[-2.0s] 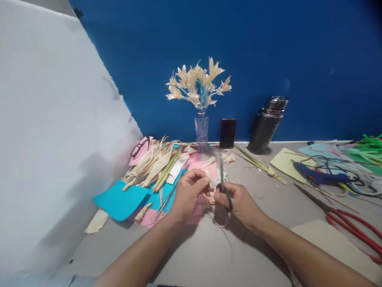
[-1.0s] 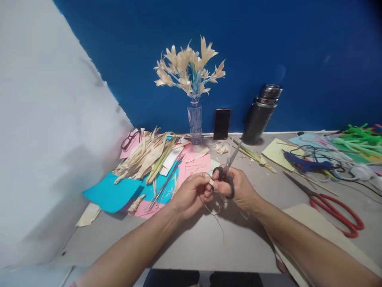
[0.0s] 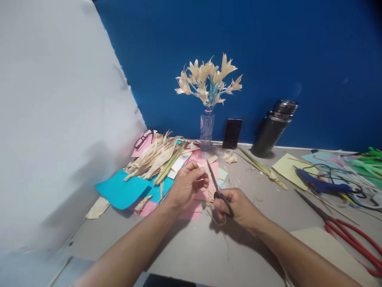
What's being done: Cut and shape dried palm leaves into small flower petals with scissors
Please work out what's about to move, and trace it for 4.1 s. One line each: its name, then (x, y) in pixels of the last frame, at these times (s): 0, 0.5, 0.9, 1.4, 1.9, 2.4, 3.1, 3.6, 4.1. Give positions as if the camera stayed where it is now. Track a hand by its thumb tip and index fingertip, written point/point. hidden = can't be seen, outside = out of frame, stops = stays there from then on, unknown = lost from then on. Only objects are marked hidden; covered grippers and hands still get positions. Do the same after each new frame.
black-handled scissors: (217, 191) (239, 178) (242, 174) (219, 190) (218, 190) (218, 190) (220, 190) (221, 191) (231, 179)
small dried palm leaf piece: (202, 167) (222, 188) (225, 191) (212, 177) (212, 176) (212, 177) (203, 173) (207, 175) (210, 178)
left hand: (207, 170)/(201, 174) (222, 185)/(218, 186) (224, 187)/(218, 190) (214, 174)/(210, 180) (214, 174)/(210, 179) (213, 174)/(209, 180) (206, 177)/(202, 177) (209, 175)/(205, 172) (211, 177)/(208, 172)
right hand: (211, 202)/(221, 214) (224, 192)/(228, 186) (226, 184)/(230, 183) (210, 194)/(217, 208) (212, 196)/(220, 211) (213, 196)/(219, 212) (215, 196)/(221, 212) (215, 199)/(223, 215) (220, 187)/(223, 193)

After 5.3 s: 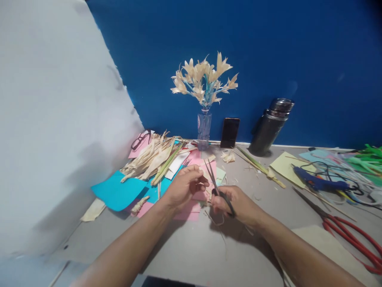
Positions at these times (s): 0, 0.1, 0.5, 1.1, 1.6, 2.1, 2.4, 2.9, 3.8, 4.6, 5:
black-handled scissors: (217, 191) (214, 193) (213, 194) (213, 194) (213, 195) (215, 191) (233, 177) (238, 181) (235, 178) (255, 159) (256, 155)
small dried palm leaf piece: (202, 170) (200, 169) (201, 170) (201, 170) (201, 170) (200, 170) (215, 184) (220, 197) (222, 194) (238, 165) (228, 151)
left hand: (205, 173)/(201, 176) (204, 172)/(199, 175) (204, 172)/(199, 176) (203, 173)/(199, 175) (202, 173)/(198, 175) (203, 172)/(198, 174) (215, 182)/(209, 185) (218, 197)/(214, 203) (223, 192)/(220, 196) (241, 163)/(234, 166) (227, 150)/(228, 150)
right hand: (209, 200)/(216, 209) (207, 202)/(216, 214) (206, 203)/(217, 214) (207, 207)/(218, 215) (207, 207)/(218, 217) (208, 202)/(217, 210) (218, 188)/(221, 182) (223, 199)/(225, 192) (223, 198)/(225, 190) (240, 164)/(243, 164) (249, 156)/(248, 166)

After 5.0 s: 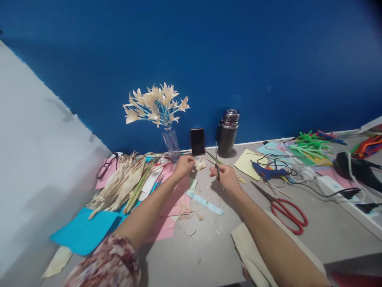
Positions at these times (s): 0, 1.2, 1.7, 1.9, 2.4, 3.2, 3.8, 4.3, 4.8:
black-handled scissors: (217, 165) hidden (197, 187) (196, 187) (196, 189) (197, 189) (195, 188) (196, 190) (198, 189)
small dried palm leaf piece: hidden (187, 209) (184, 199) (185, 203) (186, 207) (187, 203) (188, 200) (187, 205) (184, 201)
left hand: (195, 163)/(195, 163) (183, 206)/(186, 207) (182, 205)/(182, 208) (185, 206)/(183, 207) (187, 206)/(183, 207) (182, 206)/(185, 207) (181, 202)/(184, 206) (187, 205)/(185, 206) (182, 204)/(181, 209)

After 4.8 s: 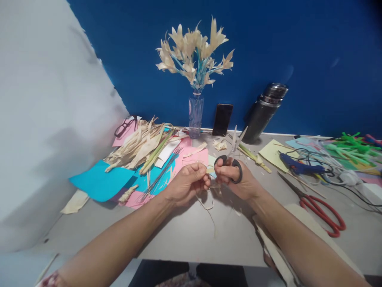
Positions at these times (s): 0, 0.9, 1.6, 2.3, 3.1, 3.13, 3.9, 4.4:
black-handled scissors: (230, 159) (225, 162) (225, 163) (224, 164) (230, 161) (231, 161) (220, 165) (205, 179)
small dried palm leaf piece: (211, 169) (213, 178) (211, 178) (212, 176) (212, 175) (212, 174) (202, 166) (191, 160)
left hand: (210, 171)/(205, 177) (213, 177)/(209, 181) (212, 177)/(208, 181) (212, 175)/(207, 179) (201, 169)/(202, 177) (198, 166)/(203, 175) (202, 163)/(199, 167) (189, 156)/(187, 161)
right hand: (220, 171)/(218, 168) (212, 175)/(214, 173) (214, 175)/(214, 173) (209, 178)/(212, 174) (217, 175)/(217, 171) (218, 174)/(217, 171) (208, 173)/(210, 174) (202, 188)/(207, 202)

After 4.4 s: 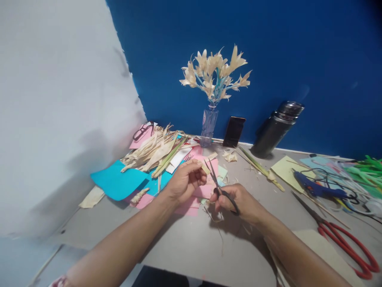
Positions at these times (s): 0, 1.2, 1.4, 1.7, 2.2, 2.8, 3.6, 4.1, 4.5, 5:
black-handled scissors: (218, 189) (218, 192) (219, 192) (219, 193) (239, 174) (244, 171) (217, 189) stops
small dried palm leaf piece: (205, 168) (205, 169) (205, 169) (205, 170) (218, 177) (227, 193) (214, 171) (212, 174) stops
left hand: (203, 165)/(201, 169) (204, 165)/(201, 169) (204, 164)/(200, 168) (204, 164)/(200, 169) (215, 174)/(210, 178) (227, 194)/(221, 193) (216, 173)/(212, 171) (214, 173)/(210, 175) stops
right hand: (215, 198)/(218, 213) (213, 202)/(221, 216) (213, 202)/(223, 216) (213, 202)/(225, 216) (220, 185)/(223, 179) (229, 178)/(229, 176) (210, 194)/(214, 212) (211, 195)/(215, 214) stops

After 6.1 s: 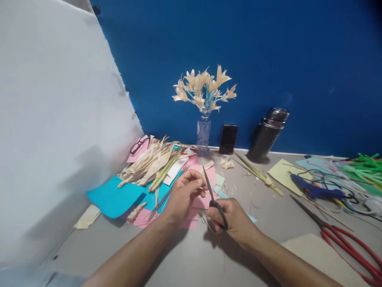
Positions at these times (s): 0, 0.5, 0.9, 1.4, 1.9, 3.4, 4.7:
black-handled scissors: (213, 201) (219, 202) (219, 205) (218, 206) (219, 206) (252, 175) (235, 182)
small dried palm leaf piece: (202, 185) (201, 181) (200, 182) (200, 183) (199, 182) (215, 188) (220, 195)
left hand: (205, 181)/(202, 182) (200, 180)/(198, 171) (200, 180)/(196, 169) (201, 181)/(196, 169) (201, 180)/(195, 168) (215, 190)/(209, 188) (222, 195)/(219, 195)
right hand: (206, 207)/(218, 226) (218, 216)/(225, 227) (215, 221)/(226, 232) (215, 223)/(228, 232) (216, 223)/(231, 233) (232, 188)/(234, 186) (221, 191)/(225, 187)

